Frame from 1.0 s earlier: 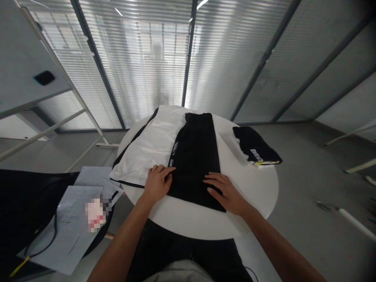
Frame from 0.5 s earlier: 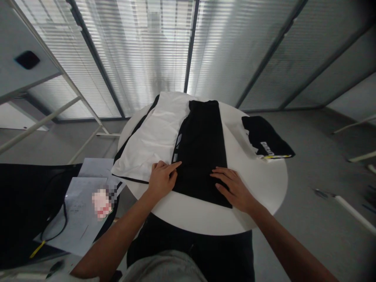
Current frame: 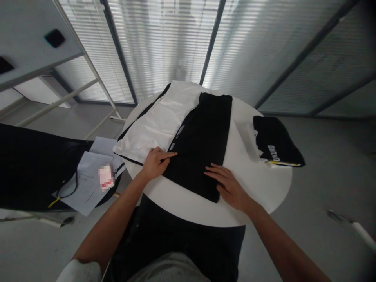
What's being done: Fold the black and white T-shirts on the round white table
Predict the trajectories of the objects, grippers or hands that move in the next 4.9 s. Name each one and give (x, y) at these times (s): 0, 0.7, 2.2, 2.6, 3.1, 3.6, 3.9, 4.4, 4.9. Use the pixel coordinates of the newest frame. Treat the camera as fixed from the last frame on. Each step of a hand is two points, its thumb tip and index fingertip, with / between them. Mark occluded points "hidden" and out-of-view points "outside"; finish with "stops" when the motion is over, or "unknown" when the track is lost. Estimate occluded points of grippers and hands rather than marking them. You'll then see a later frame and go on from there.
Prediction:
black T-shirt: (200, 144) (200, 144) (198, 170) (198, 171) (198, 172) (198, 173) (200, 174) stops
left hand: (168, 157)/(177, 153) (169, 158)/(175, 158) (195, 135)/(198, 132) (196, 136)/(193, 140) (195, 138)/(196, 139) (193, 136)/(192, 138) (194, 135)/(191, 139) (194, 136)/(195, 137) (193, 134)/(194, 138)
right hand: (220, 184)/(204, 173) (219, 182)/(207, 172) (224, 144)/(220, 139) (222, 143)/(219, 141) (224, 144)/(221, 139) (222, 145)/(220, 140) (224, 144)/(222, 136) stops

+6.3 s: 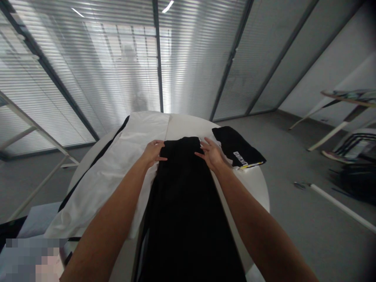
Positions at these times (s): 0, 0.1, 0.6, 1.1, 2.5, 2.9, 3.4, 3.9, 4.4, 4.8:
left hand: (167, 145)/(165, 143) (166, 145)/(164, 141) (166, 146)/(163, 139) (166, 151)/(165, 141) (158, 151)/(163, 150) (165, 150)/(169, 152) (179, 155)/(181, 146) (176, 160)/(175, 151) (166, 151)/(164, 145) (162, 152)/(159, 149)
right hand: (203, 146)/(204, 137) (202, 148)/(203, 137) (199, 148)/(202, 138) (199, 148)/(201, 140) (206, 148)/(204, 148) (204, 149)/(200, 148) (192, 153)/(188, 145) (186, 160)/(184, 151) (192, 155)/(191, 150) (199, 153)/(203, 152)

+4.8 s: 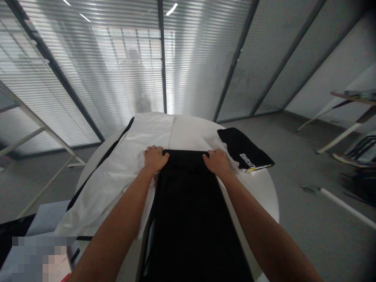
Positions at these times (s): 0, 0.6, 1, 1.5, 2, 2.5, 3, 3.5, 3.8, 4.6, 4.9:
black T-shirt: (192, 215) (192, 214) (192, 214) (193, 213) (195, 213) (196, 212) (197, 213) (199, 213) (200, 214) stops
left hand: (167, 153)/(163, 150) (166, 157)/(165, 149) (165, 156)/(166, 150) (169, 152)/(168, 143) (169, 154)/(168, 146) (169, 152)/(167, 145) (169, 156)/(171, 148) (168, 151)/(168, 143) (171, 148)/(168, 144) (171, 150)/(173, 144) (168, 150)/(173, 142)
right hand: (204, 155)/(208, 154) (207, 153)/(207, 150) (208, 154)/(208, 150) (210, 148)/(211, 146) (207, 148)/(210, 145) (209, 147)/(212, 144) (208, 147)/(211, 144) (213, 146)/(215, 143) (218, 148)/(218, 144) (209, 149)/(209, 148) (207, 152)/(205, 148)

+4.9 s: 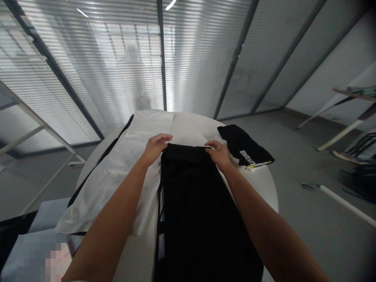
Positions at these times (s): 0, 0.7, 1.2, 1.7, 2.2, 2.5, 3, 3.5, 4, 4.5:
left hand: (168, 147)/(172, 139) (172, 154)/(179, 145) (176, 146)/(176, 145) (176, 153)/(179, 144) (172, 153)/(179, 145) (166, 159)/(180, 152) (181, 155)/(187, 147) (184, 161)/(186, 151) (177, 151)/(175, 146) (171, 150)/(170, 145)
right hand: (207, 149)/(205, 145) (209, 149)/(205, 145) (211, 150)/(206, 147) (212, 151)/(205, 148) (211, 151)/(205, 149) (211, 151)/(205, 149) (211, 152)/(206, 149) (194, 157)/(194, 147) (206, 151)/(210, 151) (210, 152)/(213, 153)

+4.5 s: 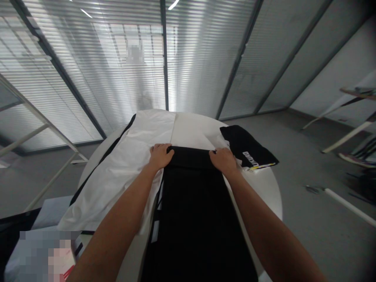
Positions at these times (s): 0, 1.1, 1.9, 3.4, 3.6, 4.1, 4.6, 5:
black T-shirt: (197, 214) (199, 213) (203, 210) (203, 204) (201, 200) (201, 204) stops
left hand: (173, 150)/(172, 145) (172, 152)/(173, 145) (174, 155)/(172, 144) (174, 150)/(174, 142) (173, 152)/(174, 144) (167, 150)/(174, 148) (176, 147)/(176, 149) (191, 161)/(189, 150)
right hand: (212, 152)/(215, 154) (213, 152)/(212, 147) (212, 145)/(213, 139) (222, 140)/(217, 141) (220, 140)/(217, 141) (215, 145)/(212, 145) (213, 150)/(210, 146) (192, 159)/(191, 150)

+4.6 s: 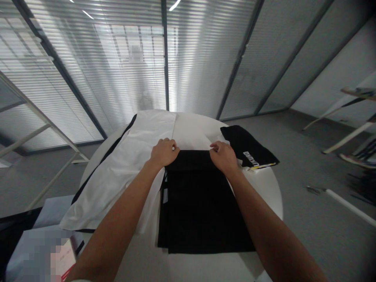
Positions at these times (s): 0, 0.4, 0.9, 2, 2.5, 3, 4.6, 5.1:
black T-shirt: (201, 204) (200, 204) (200, 204) (200, 204) (200, 204) (201, 204) (198, 184) (197, 168)
left hand: (177, 147)/(176, 149) (191, 161)/(189, 150) (192, 159)/(187, 149) (191, 159)/(187, 151) (191, 159)/(187, 151) (183, 152)/(179, 149) (170, 149)/(177, 145) (170, 147)/(177, 143)
right hand: (214, 150)/(210, 146) (193, 159)/(191, 151) (199, 155)/(202, 148) (204, 153)/(206, 151) (210, 155)/(208, 152) (213, 153)/(210, 150) (220, 148)/(217, 143) (222, 146)/(221, 144)

